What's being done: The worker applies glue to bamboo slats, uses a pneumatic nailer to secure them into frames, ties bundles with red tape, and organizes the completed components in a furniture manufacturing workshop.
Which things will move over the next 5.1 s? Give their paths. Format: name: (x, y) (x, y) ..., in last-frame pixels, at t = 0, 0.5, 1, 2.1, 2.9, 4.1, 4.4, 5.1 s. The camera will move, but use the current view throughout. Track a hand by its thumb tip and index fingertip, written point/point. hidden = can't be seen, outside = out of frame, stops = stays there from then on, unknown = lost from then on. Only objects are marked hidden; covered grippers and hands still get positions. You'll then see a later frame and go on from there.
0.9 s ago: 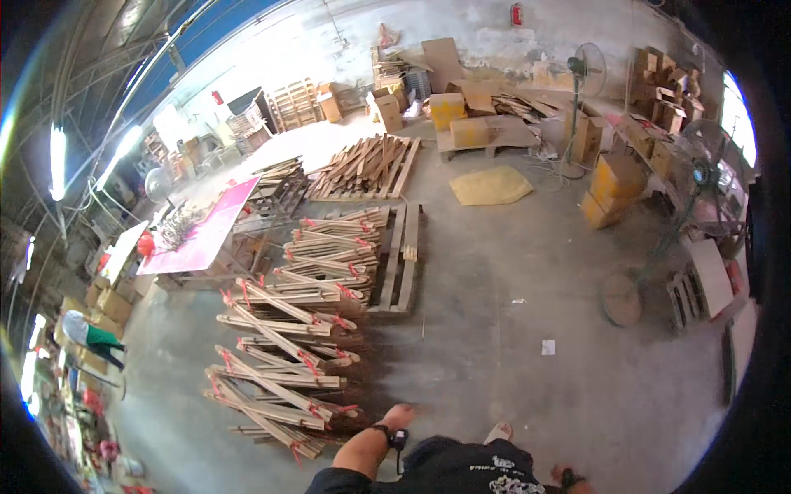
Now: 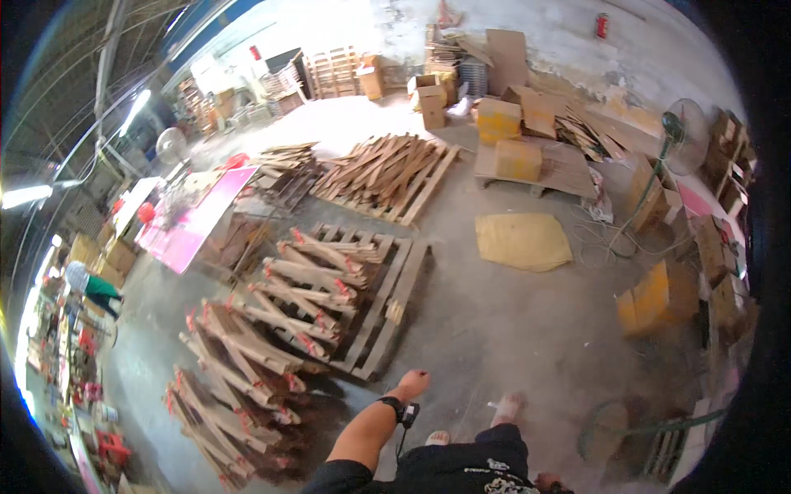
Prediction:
left hand: (428, 376)/(426, 378) (413, 402)/(409, 403) (443, 310)/(439, 316) (434, 254)/(434, 257) (422, 202)/(434, 199) (422, 210)/(422, 209) stops
right hand: (535, 476)/(532, 479) (569, 360)/(567, 362) (566, 311)/(565, 315) (527, 186)/(529, 189) (443, 150)/(442, 151) (395, 176)/(384, 176) stops

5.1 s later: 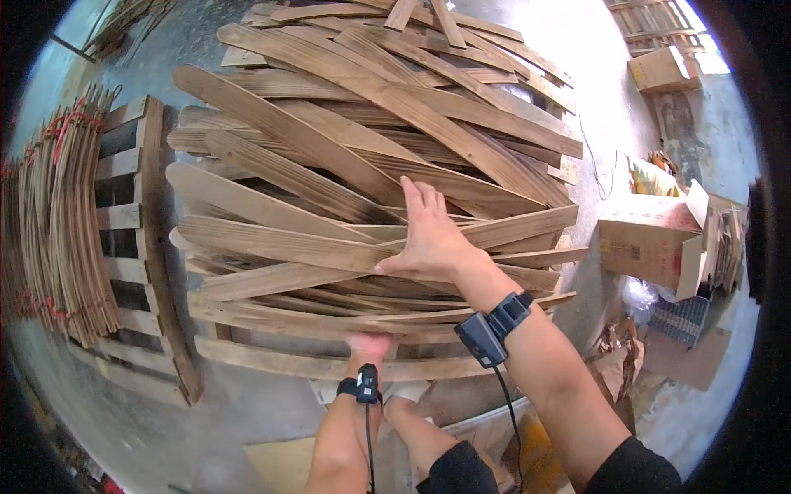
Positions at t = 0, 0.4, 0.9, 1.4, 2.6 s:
bunch of loose bamboo slats: (368, 262) (374, 258) (372, 258) (361, 305) (350, 339)
right hand: (389, 270)/(415, 185) (397, 269)/(420, 193) (408, 223)/(443, 172) (398, 347)/(388, 286) (412, 365)/(398, 331)

